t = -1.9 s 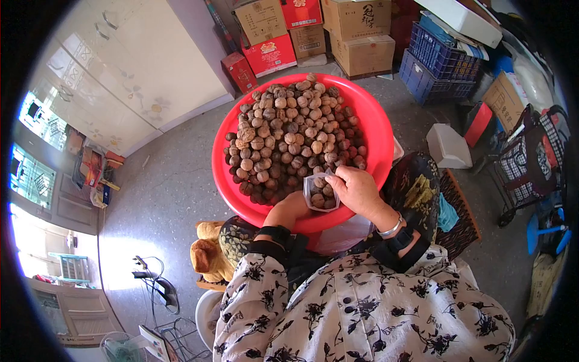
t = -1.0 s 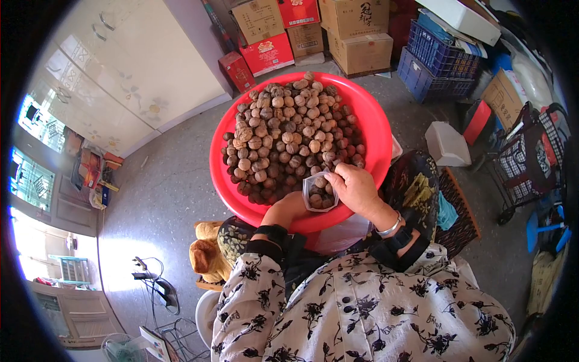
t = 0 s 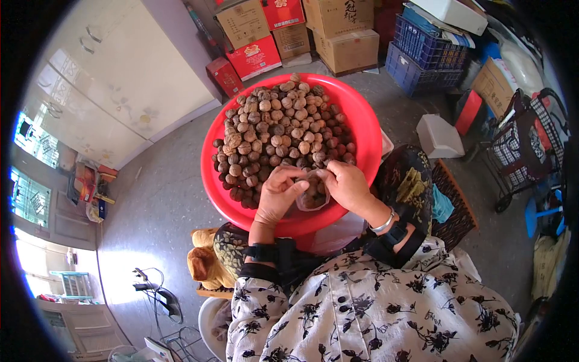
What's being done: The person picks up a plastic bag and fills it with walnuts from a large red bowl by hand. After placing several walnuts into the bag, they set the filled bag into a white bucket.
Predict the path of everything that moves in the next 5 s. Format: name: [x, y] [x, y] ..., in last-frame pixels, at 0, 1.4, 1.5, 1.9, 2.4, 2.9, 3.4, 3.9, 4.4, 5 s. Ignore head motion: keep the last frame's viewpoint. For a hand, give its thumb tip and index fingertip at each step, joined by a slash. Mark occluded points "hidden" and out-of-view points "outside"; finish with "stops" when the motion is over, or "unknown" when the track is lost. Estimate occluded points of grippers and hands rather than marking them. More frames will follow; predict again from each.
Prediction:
light brown walnut: hidden hidden hidden hidden hidden [279, 169] [314, 199] stops
left hand: [304, 181]/[301, 171] [283, 197]/[277, 194] [282, 199]/[278, 195] [282, 202]/[282, 199] [295, 200]/[294, 199] [272, 170]/[277, 164] [282, 170]/[282, 162] [287, 194]/[282, 185] [280, 192]/[277, 183] [297, 183]/[299, 168]

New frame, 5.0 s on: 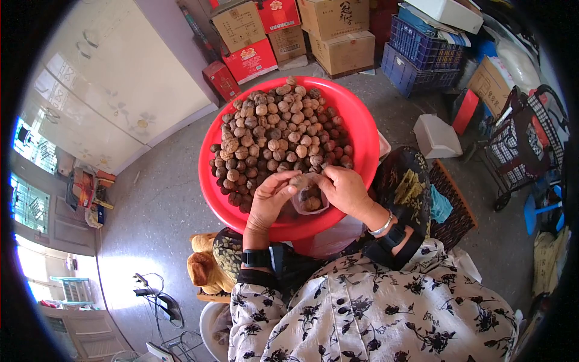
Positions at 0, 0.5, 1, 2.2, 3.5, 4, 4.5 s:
left hand: [295, 188]/[296, 172] [271, 174]/[270, 169] [271, 176]/[272, 172] [264, 180]/[265, 176] [291, 211]/[288, 209] [287, 203]/[283, 202] [281, 186]/[277, 179]
right hand: [317, 178]/[328, 181] [316, 177]/[329, 181] [316, 179]/[329, 181] [315, 184]/[329, 186] [312, 190]/[326, 191] [313, 187]/[327, 190] [312, 182]/[326, 186]

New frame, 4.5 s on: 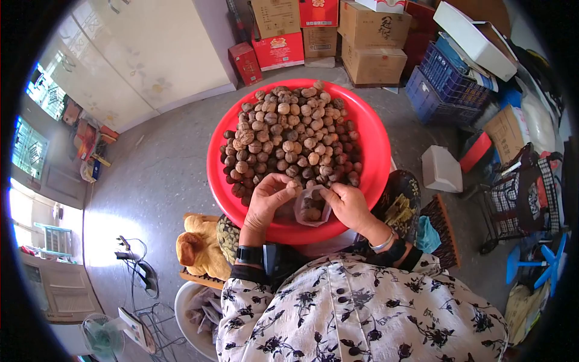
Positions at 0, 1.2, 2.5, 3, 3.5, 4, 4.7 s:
small translucent plastic bag: [312, 206] [308, 201] [312, 207] [311, 209] [313, 211] [230, 197] [204, 316]
left hand: [293, 189]/[290, 181] [284, 183]/[285, 183] [302, 197]/[302, 190] [305, 198]/[305, 196] [307, 203]/[306, 200] [205, 201]/[203, 200] [192, 317]/[193, 318]
right hand: [322, 191]/[333, 197] [326, 199]/[331, 199] [327, 196]/[331, 194] [326, 201]/[328, 197] [325, 202]/[328, 198] [329, 195]/[330, 187] [328, 197]/[328, 193]

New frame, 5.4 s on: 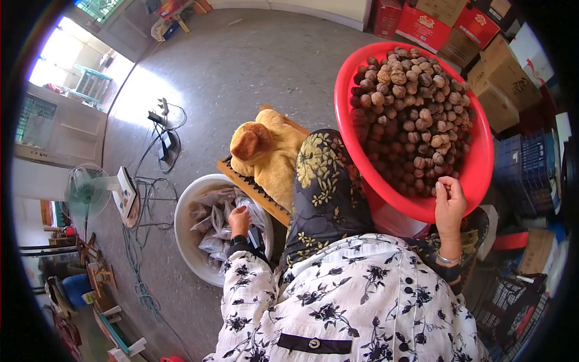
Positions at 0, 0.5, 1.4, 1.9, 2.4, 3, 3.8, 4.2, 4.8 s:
left hand: [247, 208]/[245, 205] [255, 216]/[256, 220] [241, 208]/[243, 210] [242, 198]/[245, 203] [258, 212]/[254, 217] [245, 215]/[242, 213] [227, 182]/[221, 184] [304, 110]/[302, 104] [407, 127]/[406, 126]

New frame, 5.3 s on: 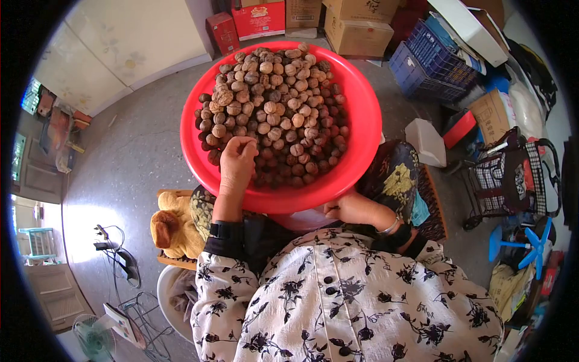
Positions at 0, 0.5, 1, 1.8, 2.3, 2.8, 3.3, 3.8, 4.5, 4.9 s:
small translucent plastic bag: [304, 219] [326, 215] [304, 136] [287, 152] [302, 154] [305, 163] [308, 164] [311, 162] [308, 158] [306, 163]
left hand: [253, 142]/[254, 141] [254, 142]/[255, 141] [264, 147]/[265, 148] [288, 164]/[289, 166] [280, 159]/[272, 162] [278, 162]/[272, 157] [241, 155]/[235, 138] [297, 165]/[296, 152] [288, 155]/[285, 140] [286, 157]/[284, 147]
right hand: [330, 216]/[329, 214] [357, 214]/[355, 211] [335, 150]/[342, 150] [296, 171]/[304, 168] [324, 153]/[329, 149] [316, 156]/[320, 152] [316, 154]/[319, 151] [319, 149]/[321, 146] [323, 147]/[328, 144] [323, 148]/[327, 146]

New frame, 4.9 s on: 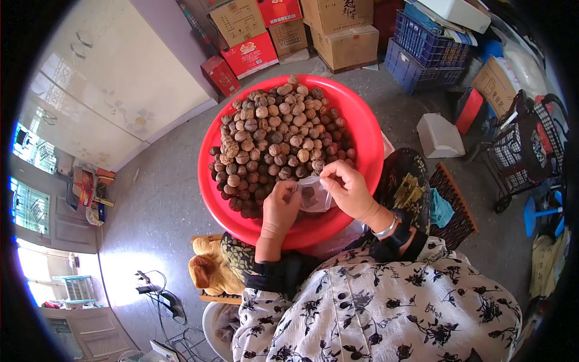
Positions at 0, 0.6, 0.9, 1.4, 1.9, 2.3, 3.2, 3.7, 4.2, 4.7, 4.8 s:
left hand: [296, 192]/[292, 184] [285, 186]/[284, 180] [295, 203]/[290, 195] [299, 216]/[294, 206] [306, 215]/[303, 203] [310, 215]/[313, 201] [312, 196]/[308, 189] [310, 197]/[306, 190] [250, 211]/[246, 201] [294, 221]/[280, 217] [289, 200]/[285, 208]

